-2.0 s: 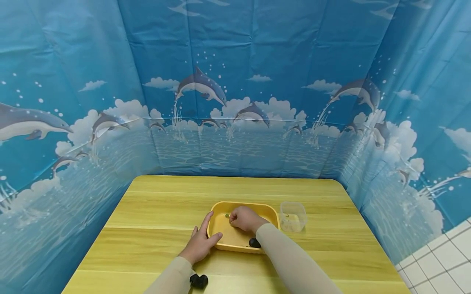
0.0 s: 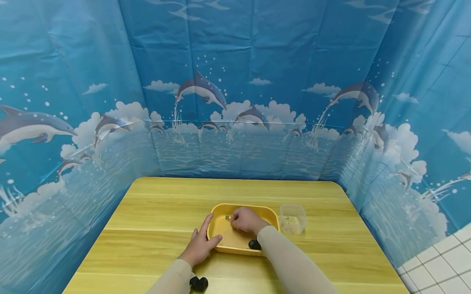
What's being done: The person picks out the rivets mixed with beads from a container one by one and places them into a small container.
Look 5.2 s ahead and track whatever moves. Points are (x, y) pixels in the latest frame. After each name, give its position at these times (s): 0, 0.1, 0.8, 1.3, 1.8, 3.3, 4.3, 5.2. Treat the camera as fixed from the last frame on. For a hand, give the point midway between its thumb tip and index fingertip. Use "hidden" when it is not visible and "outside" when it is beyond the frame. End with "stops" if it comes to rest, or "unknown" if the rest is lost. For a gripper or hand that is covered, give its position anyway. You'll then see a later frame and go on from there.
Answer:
small metal rivet: hidden hidden (233, 226) (236, 218) (242, 211) (271, 203) (285, 207) hidden
right hand: (239, 225) (239, 225) (239, 223) (243, 217) (250, 211) (279, 204) (292, 207) (296, 208)

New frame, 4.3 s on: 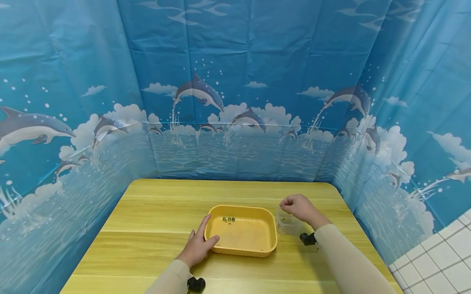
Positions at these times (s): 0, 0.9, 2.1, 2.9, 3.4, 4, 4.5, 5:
right hand: (288, 207) (291, 208) (291, 208) (260, 206) (246, 210) (239, 216) (236, 220) (235, 223)

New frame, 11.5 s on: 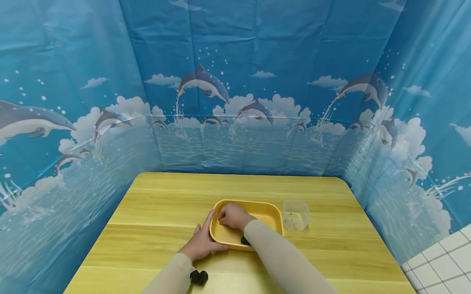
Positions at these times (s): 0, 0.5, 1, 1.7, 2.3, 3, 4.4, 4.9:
small metal rivet: hidden hidden hidden hidden hidden (229, 213) (285, 206) (292, 209)
right hand: (227, 222) (228, 223) (229, 221) (232, 221) (234, 223) (239, 214) (292, 206) (299, 208)

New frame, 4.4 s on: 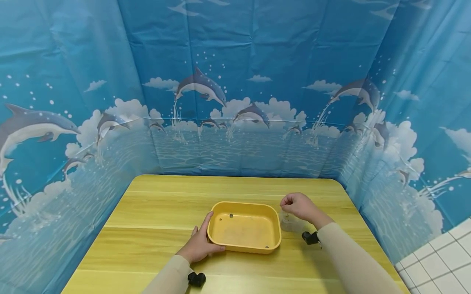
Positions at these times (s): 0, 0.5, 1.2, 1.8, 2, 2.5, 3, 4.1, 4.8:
right hand: (288, 207) (295, 209) (296, 208) (293, 205) (283, 203) (256, 202) (238, 204) (227, 218) (227, 221)

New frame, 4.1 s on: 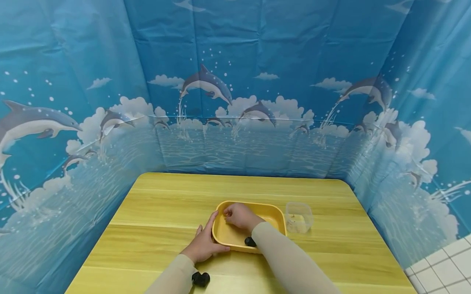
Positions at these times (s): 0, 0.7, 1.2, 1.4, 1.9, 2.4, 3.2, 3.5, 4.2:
small metal rivet: hidden hidden hidden hidden hidden hidden (228, 217) (242, 206) (278, 198)
right hand: (231, 218) (231, 221) (232, 223) (232, 223) (232, 223) (232, 223) (236, 218) (249, 206) (285, 199)

